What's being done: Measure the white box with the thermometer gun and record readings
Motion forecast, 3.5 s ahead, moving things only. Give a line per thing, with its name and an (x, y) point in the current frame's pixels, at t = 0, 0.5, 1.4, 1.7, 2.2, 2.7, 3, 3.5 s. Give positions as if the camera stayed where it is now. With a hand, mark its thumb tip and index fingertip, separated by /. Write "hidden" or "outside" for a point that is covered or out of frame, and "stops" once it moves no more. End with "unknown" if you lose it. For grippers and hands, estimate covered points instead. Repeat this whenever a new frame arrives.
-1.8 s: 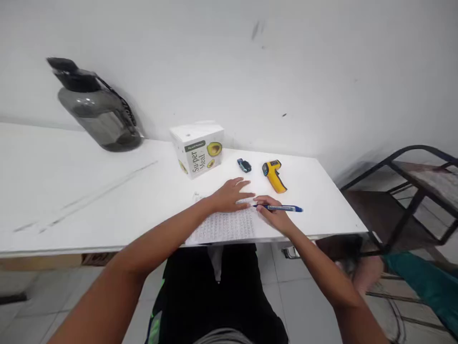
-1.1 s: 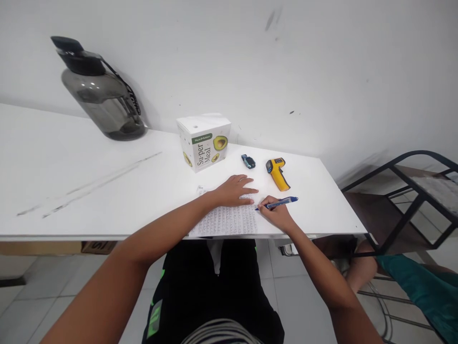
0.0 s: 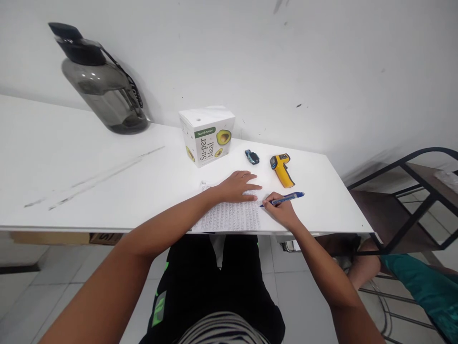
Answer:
blue pen: (283, 199) (283, 200) (284, 200) (285, 199) (286, 201) (286, 201) (282, 203) (261, 179)
left hand: (258, 200)/(262, 189) (257, 200)/(261, 189) (257, 200)/(261, 189) (257, 200)/(262, 189) (258, 200)/(262, 189) (257, 200)/(260, 189) (256, 199)/(259, 189) (242, 174)/(250, 173)
right hand: (263, 202)/(266, 206) (263, 202)/(267, 206) (264, 203)/(267, 207) (265, 201)/(269, 206) (264, 198)/(266, 199) (264, 198)/(266, 199) (267, 194)/(268, 187) (272, 191)/(274, 179)

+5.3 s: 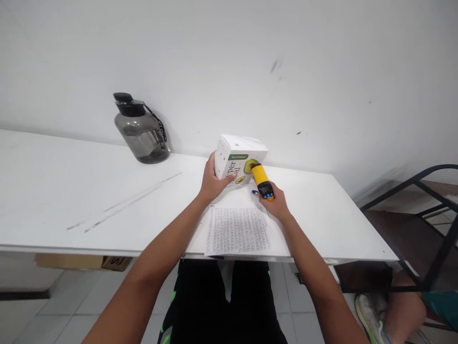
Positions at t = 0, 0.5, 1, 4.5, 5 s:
yellow thermometer gun: (262, 182) (261, 185) (263, 184) (275, 178) (274, 178)
right hand: (259, 196)/(260, 186) (256, 197)/(259, 185) (257, 196)/(260, 186) (264, 185)/(272, 176) (263, 186)/(272, 176)

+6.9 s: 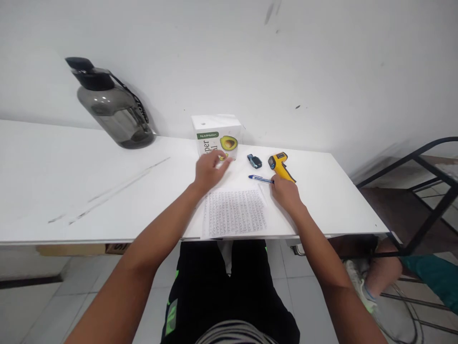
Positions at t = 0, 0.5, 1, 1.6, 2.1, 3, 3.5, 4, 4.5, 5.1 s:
blue pen: (263, 180) (297, 205) (286, 201) (286, 201) (286, 200) (286, 201) (287, 200) (287, 201) (288, 206) (282, 205)
left hand: (232, 159)/(227, 156) (259, 221)/(266, 198) stops
right hand: (274, 184)/(272, 184) (279, 194)/(271, 201) (264, 200)/(271, 209) (265, 199)/(270, 209) (264, 200)/(271, 210) (266, 199)/(269, 208) (267, 198)/(274, 208) (268, 194)/(272, 204) (269, 192)/(266, 196) (266, 195)/(267, 188)

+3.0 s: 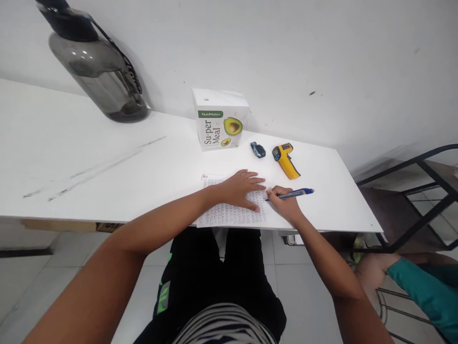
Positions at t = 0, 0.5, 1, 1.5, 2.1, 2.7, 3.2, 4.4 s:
yellow thermometer gun: (285, 160) (285, 160) (285, 160) (285, 160) (285, 160) (285, 160) (285, 160) (290, 150)
blue pen: (291, 195) (292, 194) (293, 195) (294, 200) (286, 199) (285, 198) (257, 190) (250, 185)
left hand: (260, 211)/(267, 190) (259, 212)/(267, 189) (259, 212)/(268, 189) (259, 211)/(268, 188) (259, 212)/(270, 189) (261, 212)/(270, 183) (260, 180)/(261, 153) (220, 139)/(200, 130)
right hand: (267, 190)/(269, 200) (269, 190)/(275, 201) (270, 185)/(273, 196) (272, 184)/(268, 188) (268, 186)/(269, 179) (269, 186)/(271, 177) (269, 186)/(268, 176) (285, 153)/(285, 157)

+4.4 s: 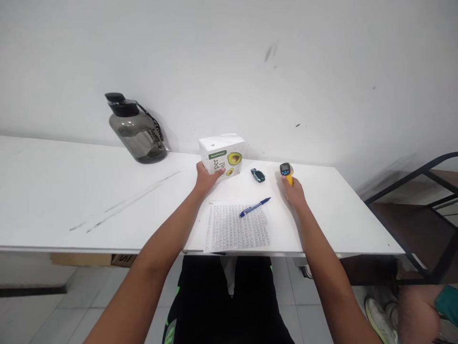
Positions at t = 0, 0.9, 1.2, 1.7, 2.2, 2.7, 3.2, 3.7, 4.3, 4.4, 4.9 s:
white avocado Super Meal box: (222, 157) (244, 157) (244, 157) (244, 157) (239, 155) (219, 156) stops
yellow thermometer gun: (286, 173) (263, 182) (263, 183) (264, 184) (266, 181) (281, 171) stops
left hand: (224, 169)/(207, 163) (239, 179)/(220, 162) (240, 181)/(220, 162) (240, 182)/(221, 161) (237, 175)/(220, 163) (222, 167)/(204, 162) (226, 170)/(207, 164) stops
right hand: (282, 176)/(284, 179) (261, 194)/(262, 182) (261, 194)/(262, 183) (260, 194)/(263, 183) (260, 191)/(265, 182) (271, 180)/(274, 177) stops

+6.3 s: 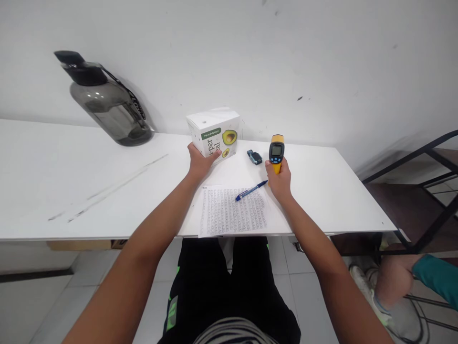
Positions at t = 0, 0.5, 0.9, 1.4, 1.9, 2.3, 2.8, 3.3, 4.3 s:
yellow thermometer gun: (277, 153) (280, 156) (274, 160) (277, 167) stops
blue pen: (251, 190) (251, 190) (251, 190) (249, 191) (287, 202) (289, 210) (288, 209) stops
right hand: (267, 162)/(270, 158) (274, 166)/(283, 158) (271, 169)/(277, 163) (265, 189)/(260, 185) (266, 199)/(264, 196) (263, 201)/(263, 211) stops

